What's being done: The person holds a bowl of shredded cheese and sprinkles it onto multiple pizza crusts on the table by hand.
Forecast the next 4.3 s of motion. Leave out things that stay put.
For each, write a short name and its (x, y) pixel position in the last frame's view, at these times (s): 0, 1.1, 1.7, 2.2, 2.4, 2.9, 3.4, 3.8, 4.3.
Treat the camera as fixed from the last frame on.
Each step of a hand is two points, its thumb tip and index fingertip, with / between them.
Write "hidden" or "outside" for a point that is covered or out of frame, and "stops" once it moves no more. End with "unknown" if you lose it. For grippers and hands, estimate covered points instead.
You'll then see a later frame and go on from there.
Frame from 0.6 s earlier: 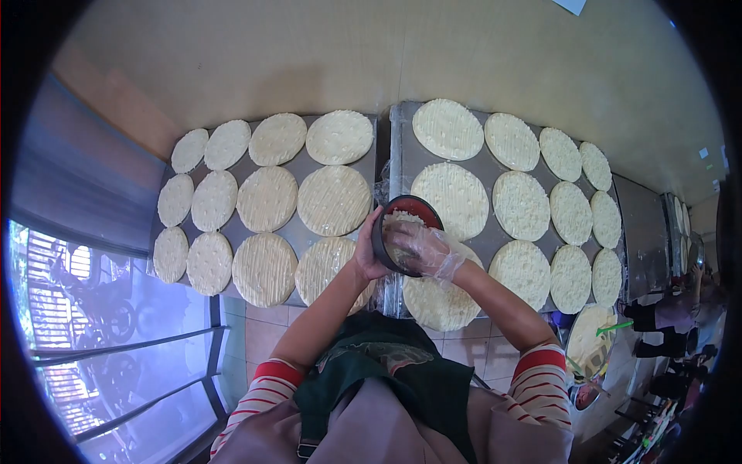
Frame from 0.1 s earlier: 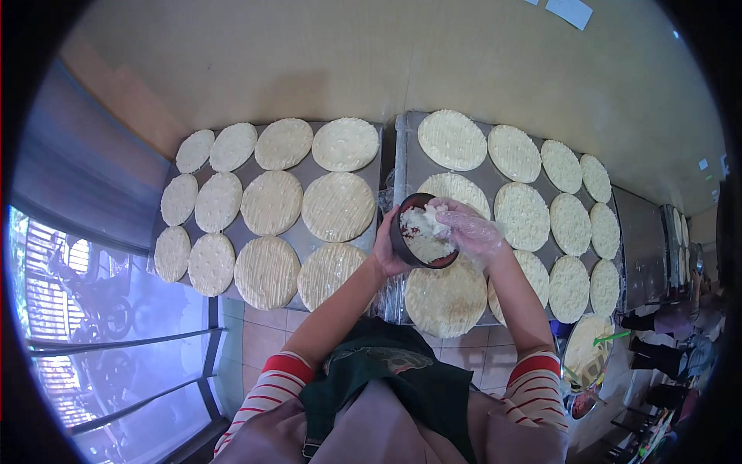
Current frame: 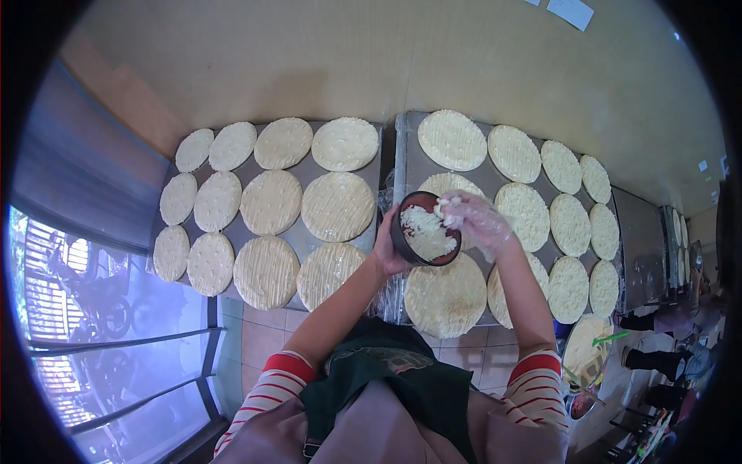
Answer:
black and red bowl of shredded cheese: (427, 229) (381, 229) (369, 233) (359, 236) (365, 236) (371, 238) (355, 239) (359, 242) (409, 233)
left hand: (397, 204)/(433, 207) (343, 215)/(384, 209) unknown
right hand: (449, 209)/(442, 200) (469, 192)/(467, 190) (475, 193)/(472, 191) (471, 190)/(467, 189) (476, 208)/(472, 206) (485, 197)/(482, 195) (457, 222)/(456, 220) (408, 219)/(407, 213) (409, 256)/(398, 242)

